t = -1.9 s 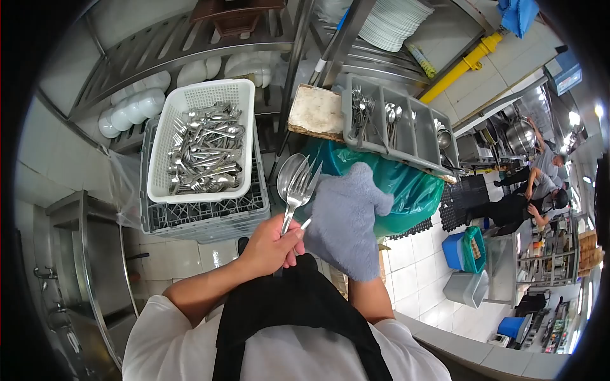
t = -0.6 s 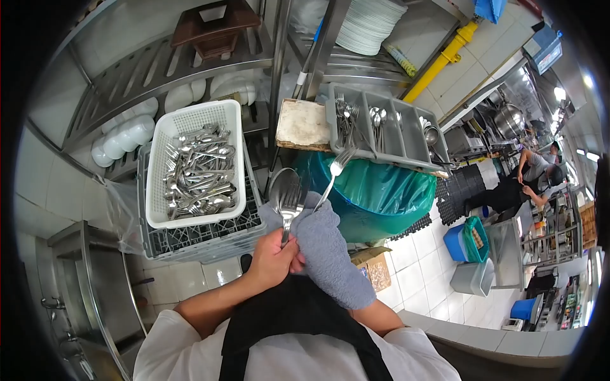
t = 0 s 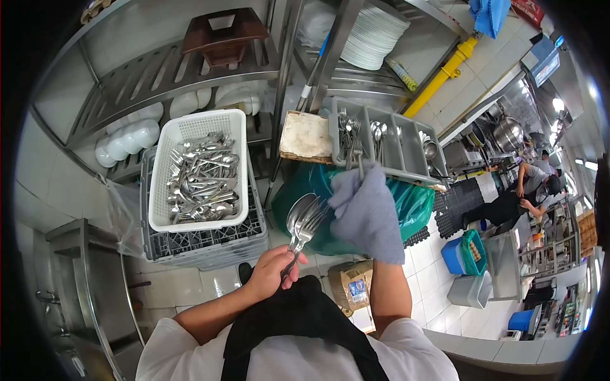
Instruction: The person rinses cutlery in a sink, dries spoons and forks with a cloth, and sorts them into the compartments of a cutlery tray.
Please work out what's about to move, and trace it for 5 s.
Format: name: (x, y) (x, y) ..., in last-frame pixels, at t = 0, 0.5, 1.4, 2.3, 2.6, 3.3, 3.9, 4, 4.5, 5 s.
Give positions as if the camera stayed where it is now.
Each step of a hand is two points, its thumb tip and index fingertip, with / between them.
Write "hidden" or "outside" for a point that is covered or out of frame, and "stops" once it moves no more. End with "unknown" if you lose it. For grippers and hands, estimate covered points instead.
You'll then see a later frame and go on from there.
grey-blue drying cloth: (368, 211) (324, 250) (324, 246) (334, 255) (368, 204) (334, 238) (340, 248) (329, 253) (360, 249) (409, 227)
steel table fork: hidden (313, 215) (306, 231) (343, 189) (353, 148) hidden hidden hidden hidden hidden
large steel serving fork: (302, 238) (291, 222) (295, 221) (293, 223) (294, 219) (311, 218) (311, 219) (316, 216) (339, 209) (392, 173)
large steel serving spoon: (297, 217) (283, 206) (285, 210) (280, 211) (280, 209) (293, 212) (286, 211) (298, 215) (315, 222) (334, 233)
left hand: (289, 251)/(303, 260) (300, 245)/(298, 250) (296, 244)/(293, 251) (282, 244)/(292, 248) (283, 242)/(292, 243) (295, 240)/(300, 251) (288, 242)/(293, 252) (294, 242)/(299, 254) (312, 251)/(311, 260) (323, 255)/(328, 260)
right hand: (343, 212)/(346, 196) (302, 241)/(310, 235) (298, 237)/(309, 224) (301, 251)/(313, 234) (332, 202)/(343, 188) (309, 235)/(315, 227) (316, 238)/(327, 234) (303, 247)/(316, 235) (335, 242)/(345, 235) (398, 225)/(401, 214)

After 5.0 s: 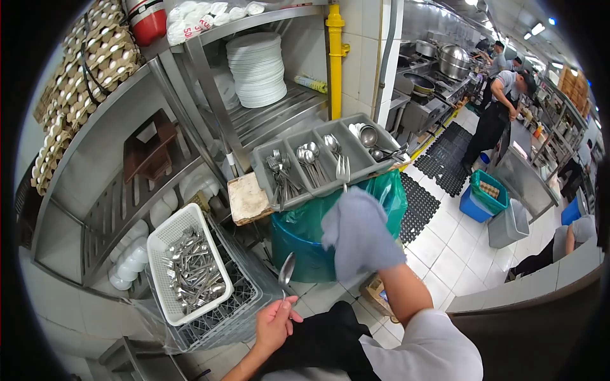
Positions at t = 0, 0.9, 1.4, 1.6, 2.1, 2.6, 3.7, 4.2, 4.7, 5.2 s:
grey-blue drying cloth: (359, 233) (374, 259) (382, 223) (353, 205) (317, 211) (329, 187) (386, 150) (387, 158) (377, 155) (371, 163)
large steel serving fork: (344, 181) (338, 152) (338, 152) (338, 152) (338, 152) (338, 152) hidden hidden hidden hidden
large steel serving spoon: (285, 277) (333, 248) (350, 245) (333, 237) (329, 218) (354, 176) (338, 145) stops
left hand: (285, 299)/(297, 300) (348, 273)/(347, 288) (334, 253)/(339, 265) (313, 241)/(318, 255) (292, 220)/(298, 232) (306, 219)/(308, 231) (293, 183)/(293, 179) (309, 179)/(307, 175) (298, 184)/(300, 181) (295, 182)/(290, 178)
right hand: (346, 238)/(344, 226) (350, 260)/(354, 252) (358, 215)/(360, 207) (332, 202)/(333, 197) (291, 213)/(310, 187) (303, 193)/(308, 180) (378, 151)/(375, 141) (378, 148)/(376, 145) (366, 147)/(367, 143) (359, 157)/(362, 148)

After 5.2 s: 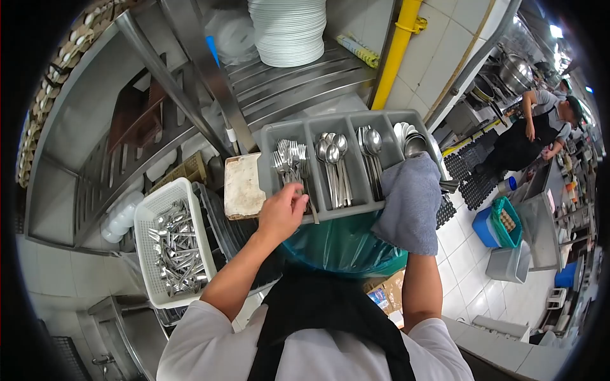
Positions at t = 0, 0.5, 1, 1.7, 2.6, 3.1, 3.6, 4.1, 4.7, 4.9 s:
grey-blue drying cloth: (411, 203) (410, 204) (413, 205) (423, 205) (399, 262) (327, 233) (320, 229) (315, 228) (324, 224) (335, 222)
left hand: (307, 197)/(301, 187) (299, 187)/(291, 173) (339, 165)/(335, 144) (354, 160)/(353, 140) (320, 219)/(313, 204) (186, 271)/(187, 270) (186, 267)/(187, 264) (193, 275)/(191, 267) (192, 264)/(193, 262) (191, 261)/(191, 261)
right hand: (398, 189)/(407, 178) (401, 186)/(406, 177) (404, 188)/(408, 182) (416, 193)/(418, 187) (370, 242)/(370, 229) (310, 213)/(310, 208) (306, 199)/(304, 191) (308, 214)/(296, 194) (312, 203)/(307, 193) (324, 200)/(318, 187)

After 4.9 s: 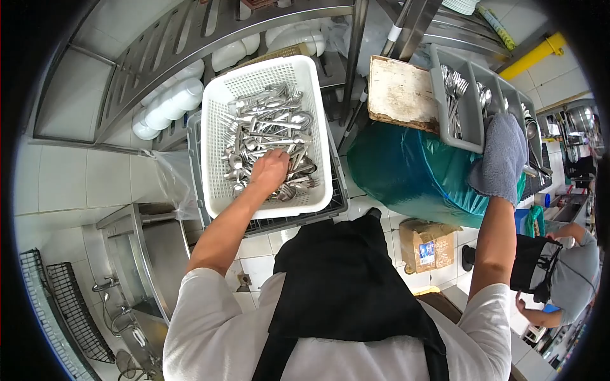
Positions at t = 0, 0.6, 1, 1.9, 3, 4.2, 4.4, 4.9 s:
handful of mixed steel cutlery: hidden hidden hidden (268, 111) (235, 114) hidden hidden hidden
small bunch of steel spoons: hidden hidden hidden hidden hidden hidden (250, 177) (252, 142)
left hand: (284, 160)/(283, 159) (155, 203)/(156, 197) (211, 273)/(198, 266) (280, 126)/(270, 95) (244, 112)/(237, 102) (236, 167)/(235, 170) (244, 183)/(243, 186) (251, 154)/(243, 157)
right hand: (496, 137)/(498, 125) (483, 137)/(482, 115) (477, 145)/(480, 117) (495, 130)/(495, 121) (499, 124)/(501, 125) (495, 138)/(496, 124) (494, 140)/(495, 124) (494, 132)/(496, 125)

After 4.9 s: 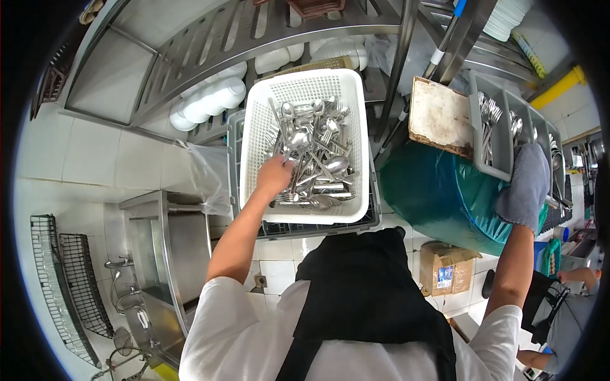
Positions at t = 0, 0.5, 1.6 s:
small bunch of steel spoons: (294, 148) (308, 147) (278, 117)
left hand: (291, 159)/(283, 161) (311, 155)/(302, 160) (287, 125)/(285, 128)

